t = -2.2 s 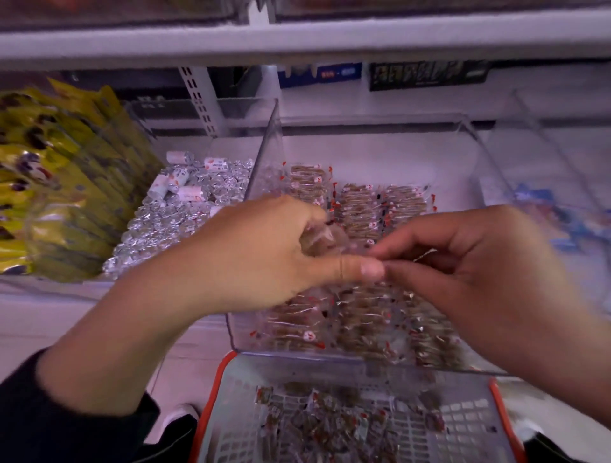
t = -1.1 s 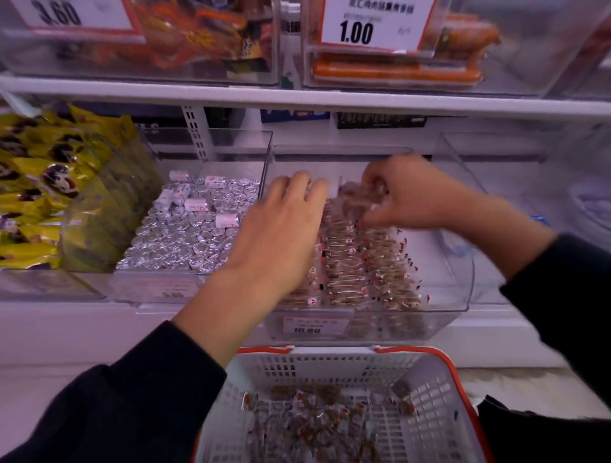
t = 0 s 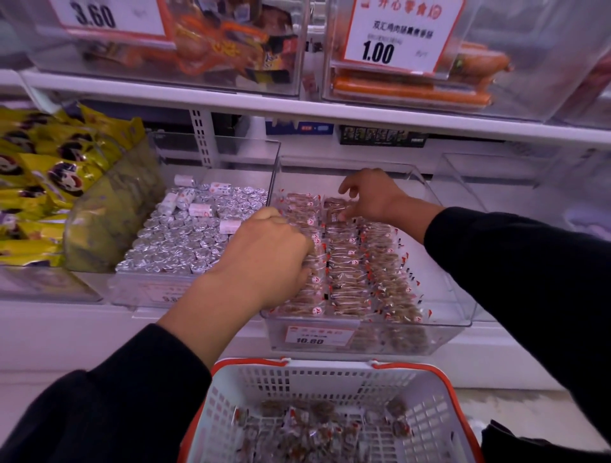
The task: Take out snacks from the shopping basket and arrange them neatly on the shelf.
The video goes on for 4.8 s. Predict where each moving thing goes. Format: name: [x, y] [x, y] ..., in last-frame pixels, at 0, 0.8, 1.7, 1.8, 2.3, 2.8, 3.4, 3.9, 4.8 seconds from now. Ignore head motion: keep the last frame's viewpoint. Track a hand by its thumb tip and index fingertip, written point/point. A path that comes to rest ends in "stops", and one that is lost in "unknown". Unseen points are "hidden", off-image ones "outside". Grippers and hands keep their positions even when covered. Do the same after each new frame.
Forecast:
bunch of clear-wrapped brown snacks: [338, 210] [338, 210] hidden hidden hidden hidden [347, 226] stops
bunch of clear-wrapped brown snacks: hidden hidden hidden hidden [296, 438] [304, 447] [346, 423] [388, 373] [400, 378]
left hand: [315, 263]/[297, 256] [317, 258]/[303, 254] outside [282, 450]/[240, 461] [288, 438]/[274, 456] [274, 461]/[256, 437] [348, 443]/[352, 437] [409, 415]/[418, 375] [420, 421]/[411, 389]
right hand: [340, 218]/[342, 191] [346, 205]/[347, 182] outside/[368, 441] [338, 452]/[359, 427] [310, 444]/[319, 426] outside/[339, 435] [348, 446]/[344, 432] [411, 373]/[399, 336] [408, 416]/[375, 365]

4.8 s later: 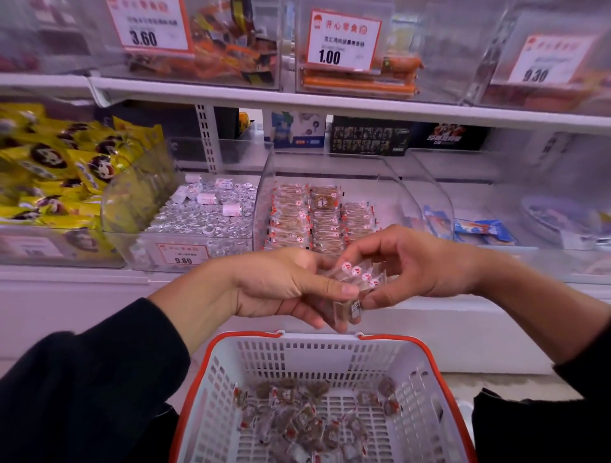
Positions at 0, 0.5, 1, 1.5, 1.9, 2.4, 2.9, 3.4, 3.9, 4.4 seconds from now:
bunch of clear-wrapped brown snacks: [355, 284] [323, 200] [322, 197] stops
left hand: [359, 290]/[362, 288] [289, 231]/[287, 226] [293, 233]/[293, 225] [296, 234]/[296, 227] [298, 236]/[294, 230] [303, 375]/[291, 368] [261, 410]/[229, 407] [261, 375]/[248, 380] [285, 388]/[278, 392] [277, 379]/[274, 386]
right hand: [360, 307]/[338, 277] [327, 214]/[335, 207] [324, 210]/[340, 188] [321, 204]/[315, 178] [312, 213]/[310, 184] [352, 323]/[347, 327] [360, 394]/[393, 382] [353, 391]/[367, 387] [304, 393]/[331, 385] [309, 397]/[322, 397]

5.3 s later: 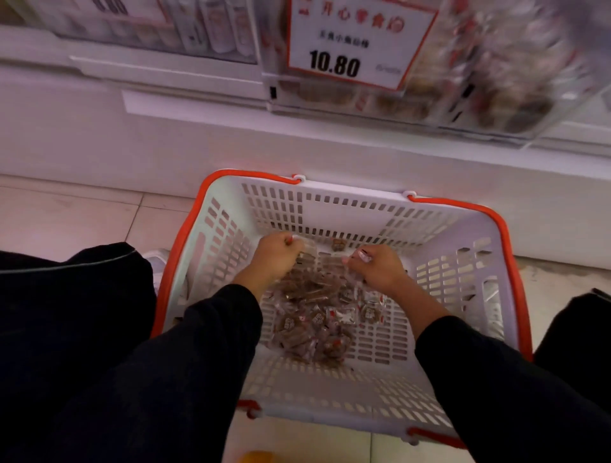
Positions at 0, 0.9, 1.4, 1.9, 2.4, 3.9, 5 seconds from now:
bunch of clear-wrapped brown snacks: [327, 258] [483, 74] outside [422, 38] outside outside hidden
right hand: [345, 259]/[359, 272] [574, 29]/outside unknown

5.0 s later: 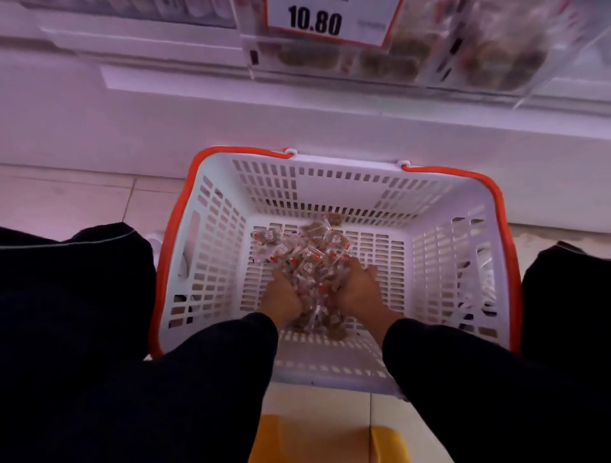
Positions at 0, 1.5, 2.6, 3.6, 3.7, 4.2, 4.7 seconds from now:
bunch of clear-wrapped brown snacks: [317, 291] [423, 107] [400, 65] outside outside outside outside
left hand: [309, 303]/[280, 276] [478, 87]/[462, 149] [406, 183]/[450, 142] outside outside outside/[192, 3] [291, 300]/[274, 277]
right hand: [335, 293]/[345, 263] [433, 137]/[422, 30] [413, 144]/outside outside outside outside [339, 345]/[351, 298]

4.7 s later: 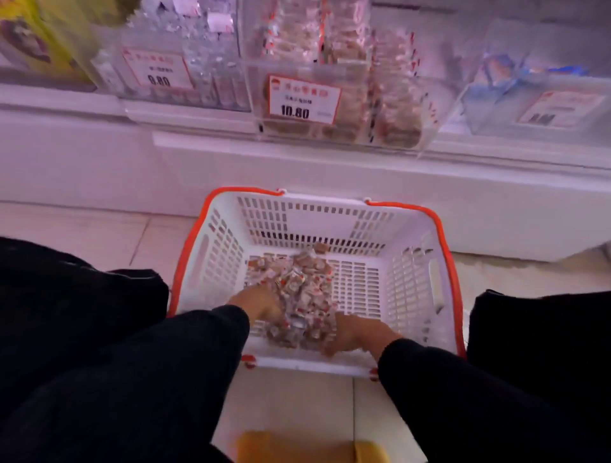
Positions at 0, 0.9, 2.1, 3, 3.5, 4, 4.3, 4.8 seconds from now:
bunch of clear-wrapped brown snacks: hidden [310, 307] [339, 195] [335, 156] [323, 150] [324, 154] [317, 144] [330, 147]
left hand: [280, 311]/[266, 294] [299, 338]/[280, 329] [330, 180]/[317, 189] [333, 136]/[346, 179] [341, 173]/[354, 179] [355, 178]/[365, 164] [352, 192]/[365, 157] [333, 208]/[336, 145]
right hand: [322, 352]/[333, 315] [310, 303]/[319, 295] [359, 222]/[339, 199] [353, 170]/[338, 150] [349, 152]/[340, 123] [346, 132]/[335, 125] [339, 135]/[323, 107] [336, 176]/[324, 130]

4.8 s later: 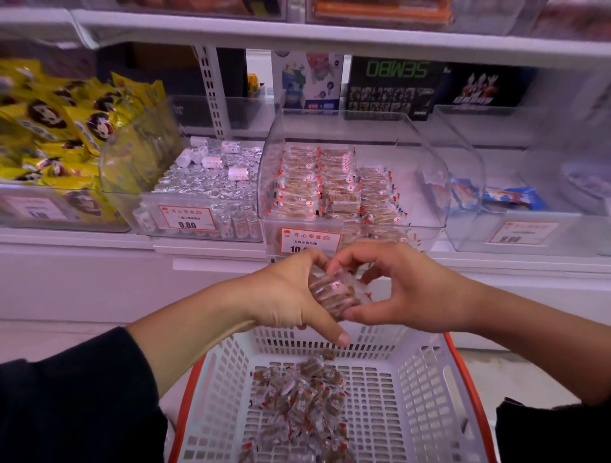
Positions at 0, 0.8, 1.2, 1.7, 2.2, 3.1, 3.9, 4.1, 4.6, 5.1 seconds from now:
bunch of clear-wrapped brown snacks: [337, 292] [336, 197] [336, 202] [338, 210] stops
bunch of clear-wrapped brown snacks: hidden hidden hidden hidden hidden [312, 430] [318, 416] [323, 398] [334, 311] [375, 267]
left hand: [345, 346]/[340, 279] [287, 196]/[287, 205] [292, 199]/[294, 206] [310, 226]/[286, 253] [282, 391]/[261, 402] [286, 451]/[276, 440] [304, 450]/[300, 446] [301, 432]/[296, 430] [317, 335]/[310, 320] [337, 269]/[344, 273]
right hand: [344, 315]/[330, 275] [340, 208]/[350, 196] [335, 213]/[326, 175] [331, 153]/[325, 143] [319, 407]/[324, 407] [315, 423]/[326, 421] [328, 403]/[335, 395] [338, 386]/[339, 378] [353, 316]/[333, 293] [400, 267]/[384, 251]

